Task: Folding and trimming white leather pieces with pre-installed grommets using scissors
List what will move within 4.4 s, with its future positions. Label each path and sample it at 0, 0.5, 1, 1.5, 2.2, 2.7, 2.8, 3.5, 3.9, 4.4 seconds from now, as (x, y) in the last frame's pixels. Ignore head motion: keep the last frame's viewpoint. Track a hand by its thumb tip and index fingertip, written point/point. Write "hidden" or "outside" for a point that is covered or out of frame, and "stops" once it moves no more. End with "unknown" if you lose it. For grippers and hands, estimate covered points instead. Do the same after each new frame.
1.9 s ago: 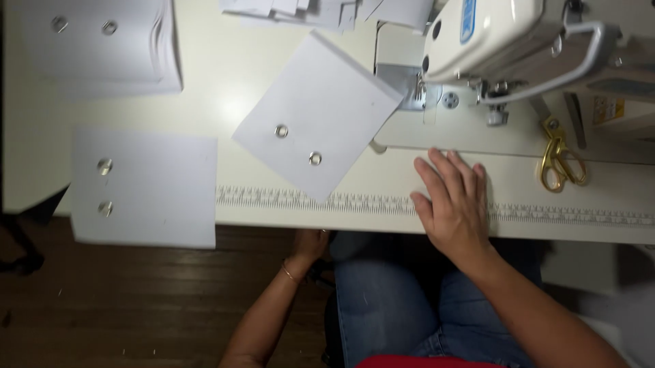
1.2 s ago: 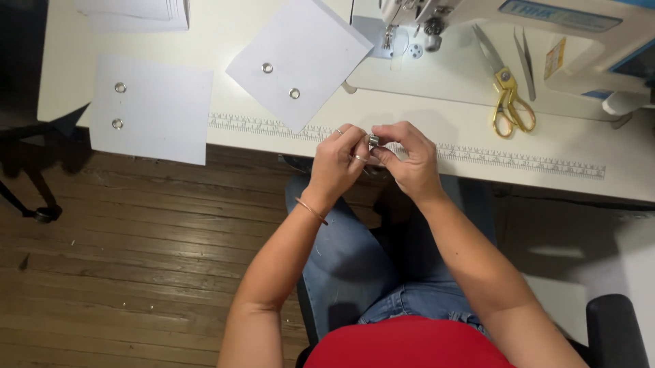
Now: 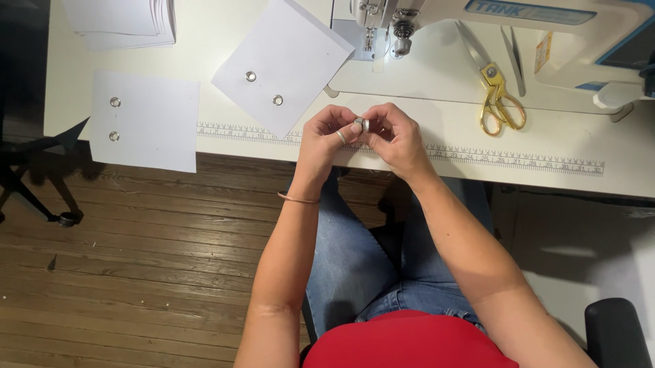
small metal bobbin case: (359, 124) (365, 128) (344, 128) (346, 136) (344, 134) (346, 129) (353, 126) (359, 128) (355, 124) (360, 122)
left hand: (361, 126)/(355, 118) (364, 132)/(372, 127) (370, 135)/(364, 122) (375, 140)/(368, 131) (371, 138)/(364, 128) (352, 136)/(363, 115) (355, 134)/(364, 115) (362, 134)/(369, 115) (356, 130)/(363, 110) (352, 114)/(365, 118)
right hand: (355, 135)/(365, 116) (361, 134)/(369, 118) (369, 129)/(372, 123) (375, 121)/(373, 124) (366, 136)/(369, 110) (375, 123)/(374, 112) (373, 124)/(375, 112) (366, 129)/(369, 116) (373, 135)/(361, 117) (379, 143)/(359, 113)

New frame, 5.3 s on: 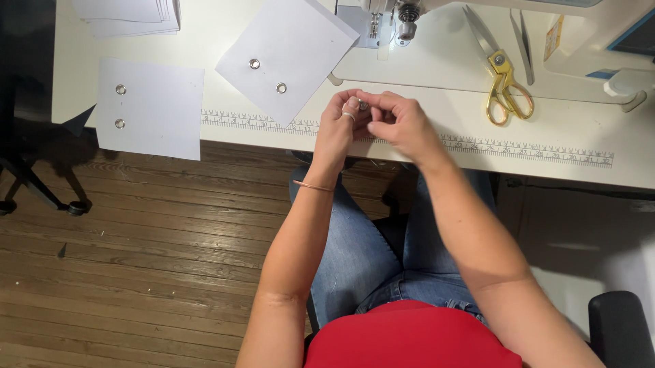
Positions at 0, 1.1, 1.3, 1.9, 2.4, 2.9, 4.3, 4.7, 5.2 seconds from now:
small metal bobbin case: (363, 106) (361, 118) (358, 115) (363, 120) (370, 143) (325, 151) hidden hidden hidden
left hand: (353, 99)/(363, 97) (361, 120)/(360, 110) (358, 117)/(357, 107) (368, 124)/(368, 109) (370, 148)/(375, 138) (330, 161)/(319, 143) (320, 100)/(317, 94) (348, 90)/(349, 85) (343, 126)/(347, 122)
right hand: (371, 126)/(359, 97) (379, 116)/(378, 107) (375, 118)/(368, 118) (381, 110)/(378, 110) (375, 87)/(375, 90) (344, 178)/(348, 179) (358, 87)/(361, 87) (358, 70)/(358, 73) (360, 65)/(358, 70)

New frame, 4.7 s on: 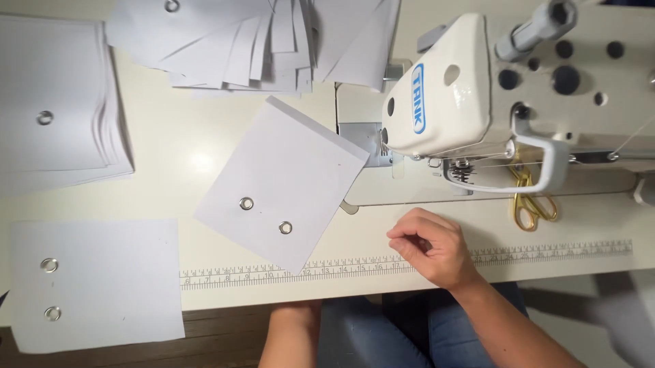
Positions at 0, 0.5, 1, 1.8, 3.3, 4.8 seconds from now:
white leather square with two grommets: (281, 185) (281, 185) (281, 185) (281, 185) (316, 260) (320, 226)
left hand: (335, 191)/(334, 184) (334, 227)/(336, 220) (334, 237)/(337, 231) (389, 242)/(385, 234) (309, 251)/(318, 214) (377, 191)/(367, 173)
right hand: (390, 238)/(391, 242) (394, 235)/(391, 238) (394, 238)/(393, 240) (396, 247)/(397, 246) (374, 226)/(371, 217) (389, 291)/(395, 227)

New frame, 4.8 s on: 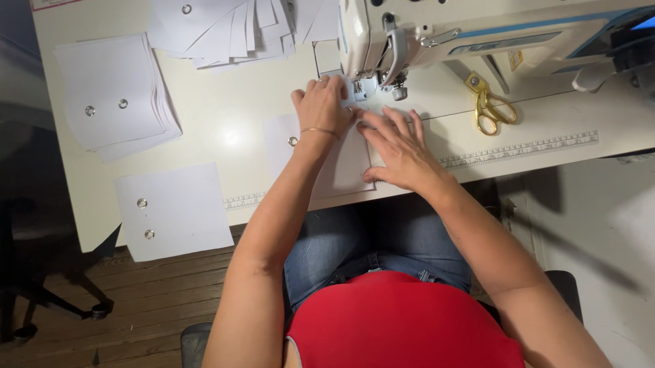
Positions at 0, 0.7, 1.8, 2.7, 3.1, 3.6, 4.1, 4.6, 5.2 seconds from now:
white leather square with two grommets: (319, 155) (320, 141) (320, 136) (318, 125) (317, 114) (311, 91) (305, 66) (303, 42) (302, 59)
white leather square with two grommets: (174, 212) (174, 212) (174, 212) (174, 212) (174, 212) (174, 212) (174, 212) (174, 212) (213, 206)
left hand: (354, 116)/(342, 102) (368, 158)/(359, 111) (366, 156)/(358, 109) (329, 199)/(333, 162) (339, 187)/(329, 153) (331, 164)/(321, 133) (325, 137)/(312, 109) (318, 115)/(299, 87) (256, 190)/(243, 177)
right hand: (364, 181)/(362, 133) (367, 168)/(360, 110) (366, 165)/(361, 110) (373, 148)/(362, 134) (378, 147)/(364, 140) (381, 124)/(364, 121) (378, 101)/(358, 94) (373, 96)/(358, 91) (380, 104)/(372, 100)

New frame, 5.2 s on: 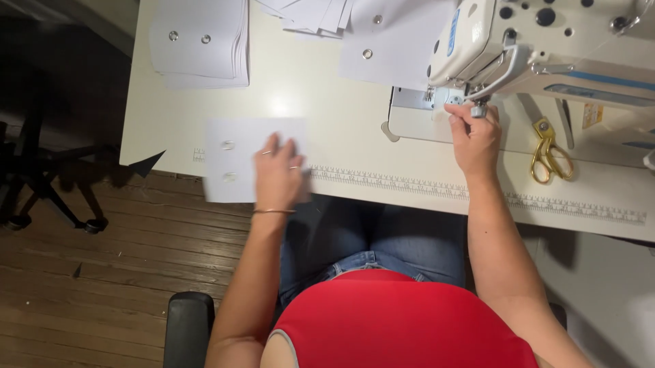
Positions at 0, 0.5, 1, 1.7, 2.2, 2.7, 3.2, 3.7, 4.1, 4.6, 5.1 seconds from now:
white leather square with two grommets: (256, 160) (353, 150) (408, 192) (395, 169) (377, 138) (380, 149) (377, 146) (378, 142) (376, 140) (375, 143) (374, 147)
left hand: (303, 159)/(295, 142) (375, 220)/(393, 166) (377, 149)/(381, 147) (377, 133)/(385, 106) (387, 209)/(391, 183) (351, 200)/(350, 194) (343, 180)/(335, 185) (340, 180)/(335, 186) (339, 180)/(334, 184) (341, 182)/(354, 184) (340, 184)/(357, 194)
right hand: (452, 116)/(446, 109) (452, 163)/(429, 154) (473, 160)/(450, 147) (444, 135)/(443, 135) (429, 192)/(427, 168) (398, 207)/(404, 194) (404, 187)/(413, 197) (405, 182)/(415, 195) (404, 183)/(412, 186) (397, 188)/(374, 188) (399, 195)/(381, 191)

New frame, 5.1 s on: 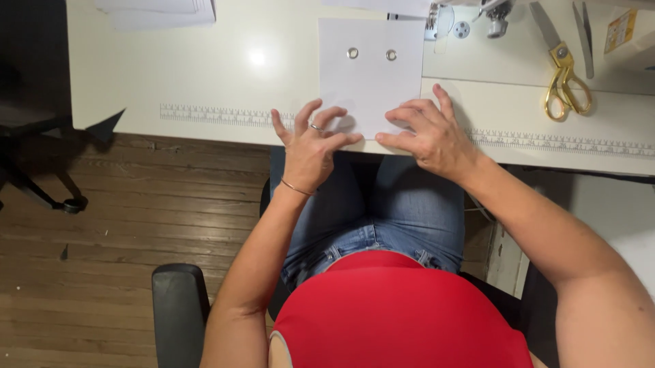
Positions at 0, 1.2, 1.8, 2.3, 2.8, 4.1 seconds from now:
white leather square with two grommets: (370, 79) (349, 124) (382, 102) (387, 80) (377, 85) (376, 87)
left hand: (332, 131)/(352, 142) (346, 72)/(360, 78) (421, 56)/(412, 12) (354, 41)/(379, 14) (418, 119)/(436, 88) (416, 118)/(435, 90)
right hand: (401, 138)/(379, 137) (421, 144)/(419, 142) (433, 140)/(442, 79) (426, 137)/(437, 57) (419, 137)/(446, 48) (447, 65)/(456, 41)

